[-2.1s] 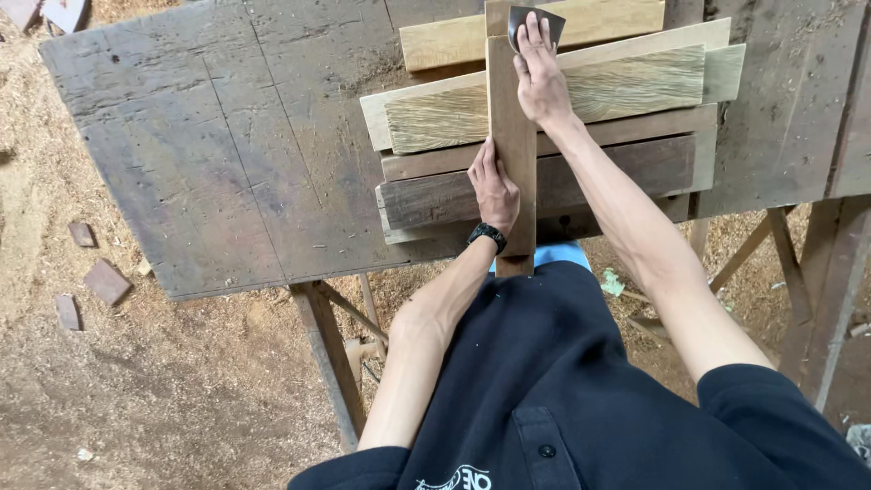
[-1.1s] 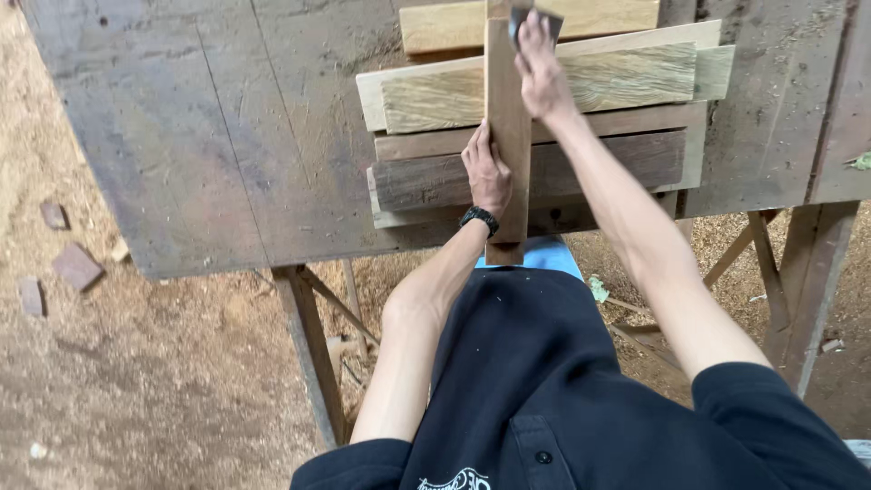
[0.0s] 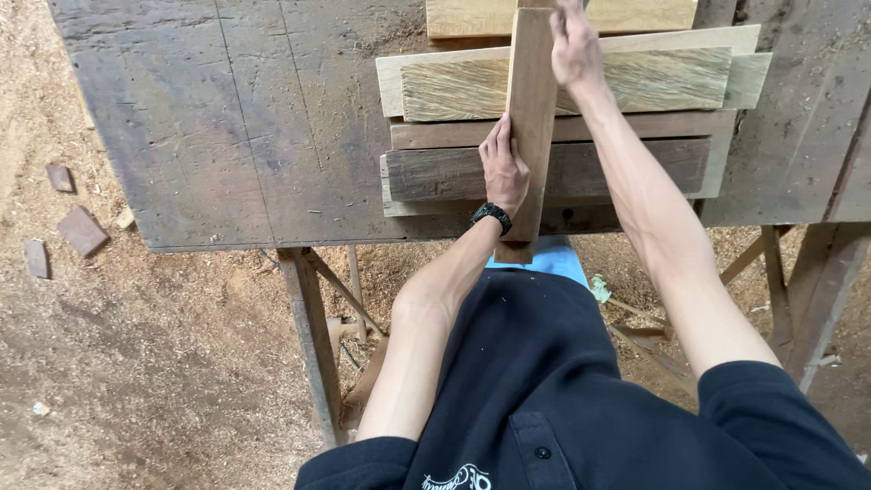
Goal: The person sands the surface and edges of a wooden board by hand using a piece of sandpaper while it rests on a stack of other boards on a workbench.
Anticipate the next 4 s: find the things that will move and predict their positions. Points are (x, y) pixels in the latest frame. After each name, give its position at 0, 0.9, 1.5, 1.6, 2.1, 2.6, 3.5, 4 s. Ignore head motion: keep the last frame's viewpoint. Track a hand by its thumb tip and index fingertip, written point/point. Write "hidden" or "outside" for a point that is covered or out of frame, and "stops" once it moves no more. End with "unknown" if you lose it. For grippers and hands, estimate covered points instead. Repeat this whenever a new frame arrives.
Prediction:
dark brown piece of sandpaper: (572, 4) (554, 122) (547, 192) (545, 182) (565, 18) (551, 170) (558, 63) (552, 148)
right hand: (560, 14)/outside (540, 148)/(547, 118) (533, 220)/(529, 191) (534, 207)/(532, 177) (547, 30)/outside (537, 198)/(537, 167) (543, 94)/(548, 60) (539, 171)/(547, 141)

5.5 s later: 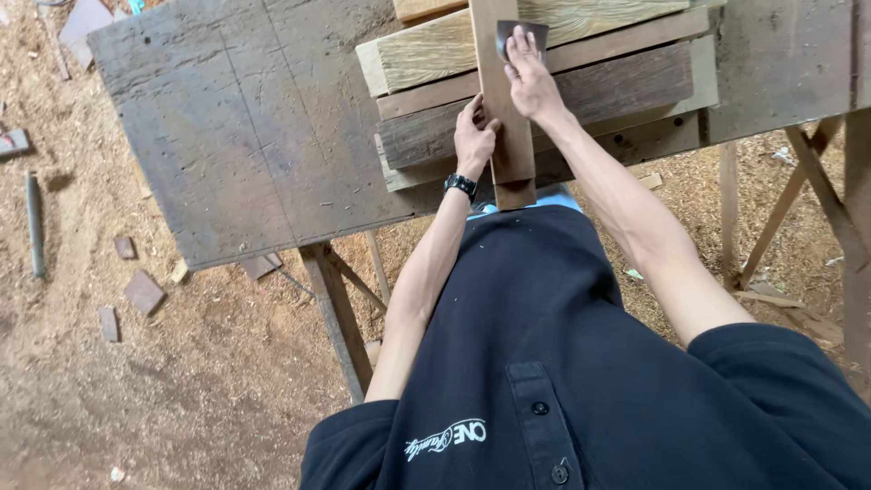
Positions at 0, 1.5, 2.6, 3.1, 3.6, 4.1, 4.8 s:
dark brown piece of sandpaper: (521, 41) (526, 134) (521, 78) (519, 42) (515, 90) hidden hidden
right hand: (509, 64)/(509, 34) (520, 158)/(516, 131) (512, 103)/(511, 75) (509, 64)/(507, 39) (510, 114)/(504, 85) (512, 56)/(508, 20) unknown

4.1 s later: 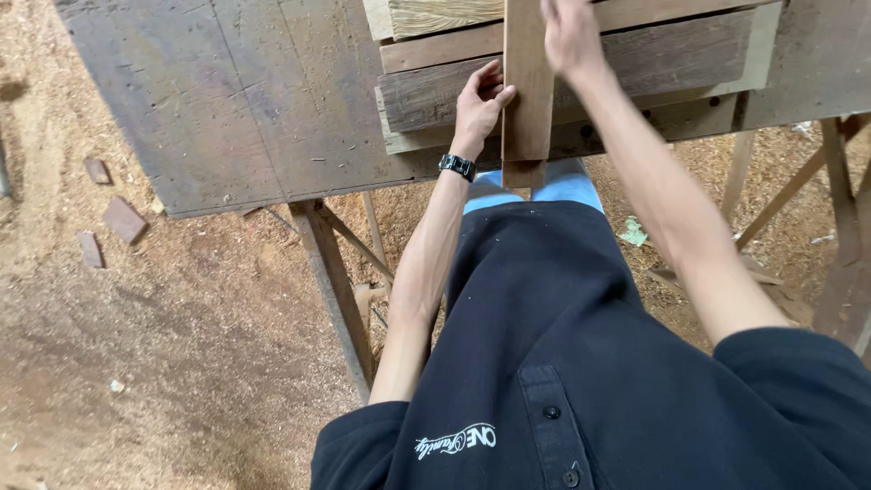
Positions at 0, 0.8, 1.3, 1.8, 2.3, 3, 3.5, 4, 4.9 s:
dark brown piece of sandpaper: hidden hidden (555, 85) outside (553, 51) (555, 82) outside outside (563, 58)

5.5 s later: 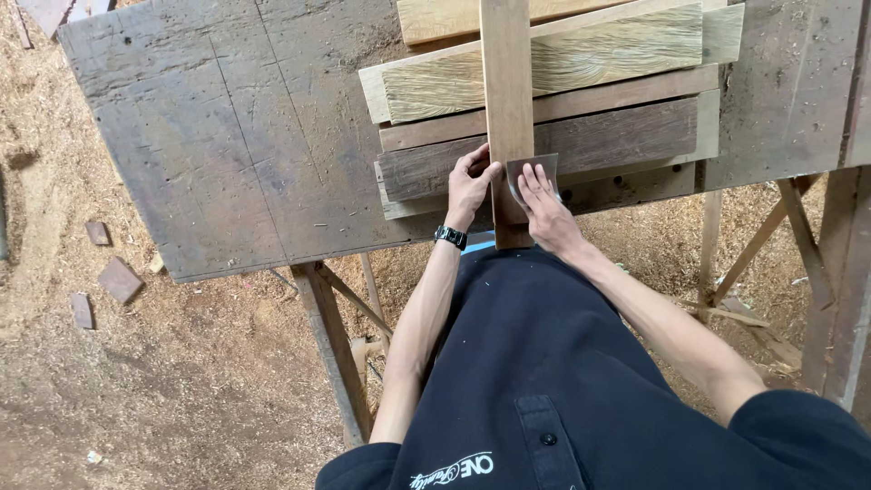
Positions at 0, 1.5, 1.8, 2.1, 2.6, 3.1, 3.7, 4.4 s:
dark brown piece of sandpaper: (532, 177) (530, 1) (535, 92) (540, 181) (527, 106) (525, 139) (529, 190) (529, 73)
right hand: (527, 204)/(520, 174) (518, 22)/(517, 11) (538, 50)/(534, 42) (533, 203)/(533, 176) (514, 117)/(510, 90) (517, 161)/(513, 133) (523, 212)/(517, 183) (513, 101)/(517, 69)

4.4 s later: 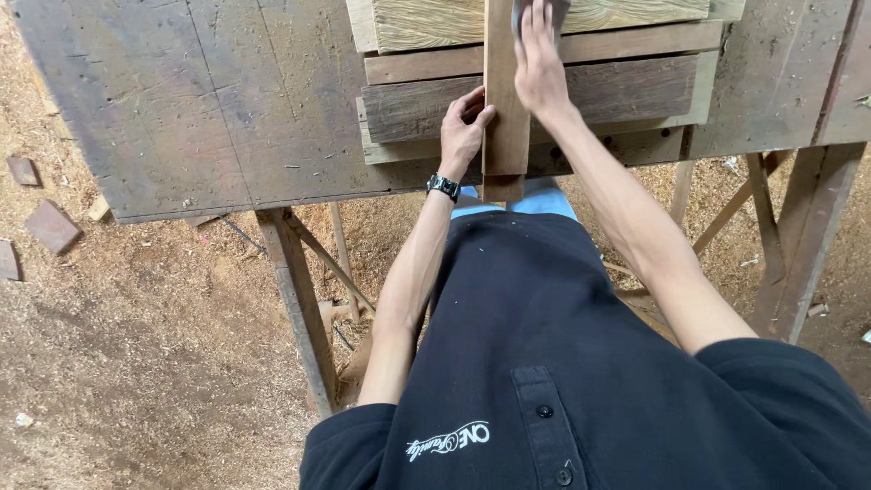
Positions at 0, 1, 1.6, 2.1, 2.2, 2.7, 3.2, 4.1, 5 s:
dark brown piece of sandpaper: (540, 16) hidden (536, 54) (541, 16) (542, 8) (541, 27) outside hidden outside
left hand: (490, 109)/(482, 88) (492, 112)/(483, 91) (493, 117)/(485, 96) (496, 116)/(488, 93) (496, 116)/(488, 94) (496, 121)/(488, 97) (500, 116)/(491, 93) (499, 119)/(491, 99) (504, 122)/(495, 101)
right hand: (520, 46)/(528, 10) (524, 12)/outside (524, 87)/(527, 50) unknown

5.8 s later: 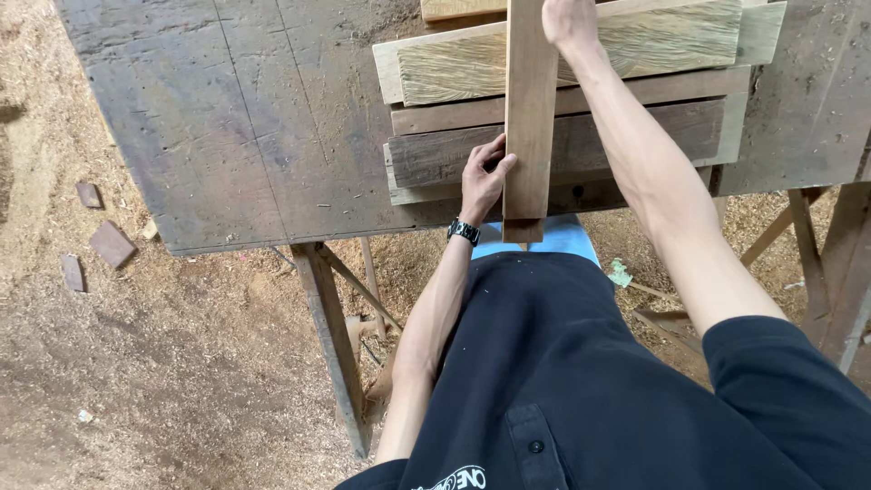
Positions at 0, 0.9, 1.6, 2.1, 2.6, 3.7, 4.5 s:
dark brown piece of sandpaper: hidden hidden (549, 114) (552, 100) (562, 60) hidden (563, 18)

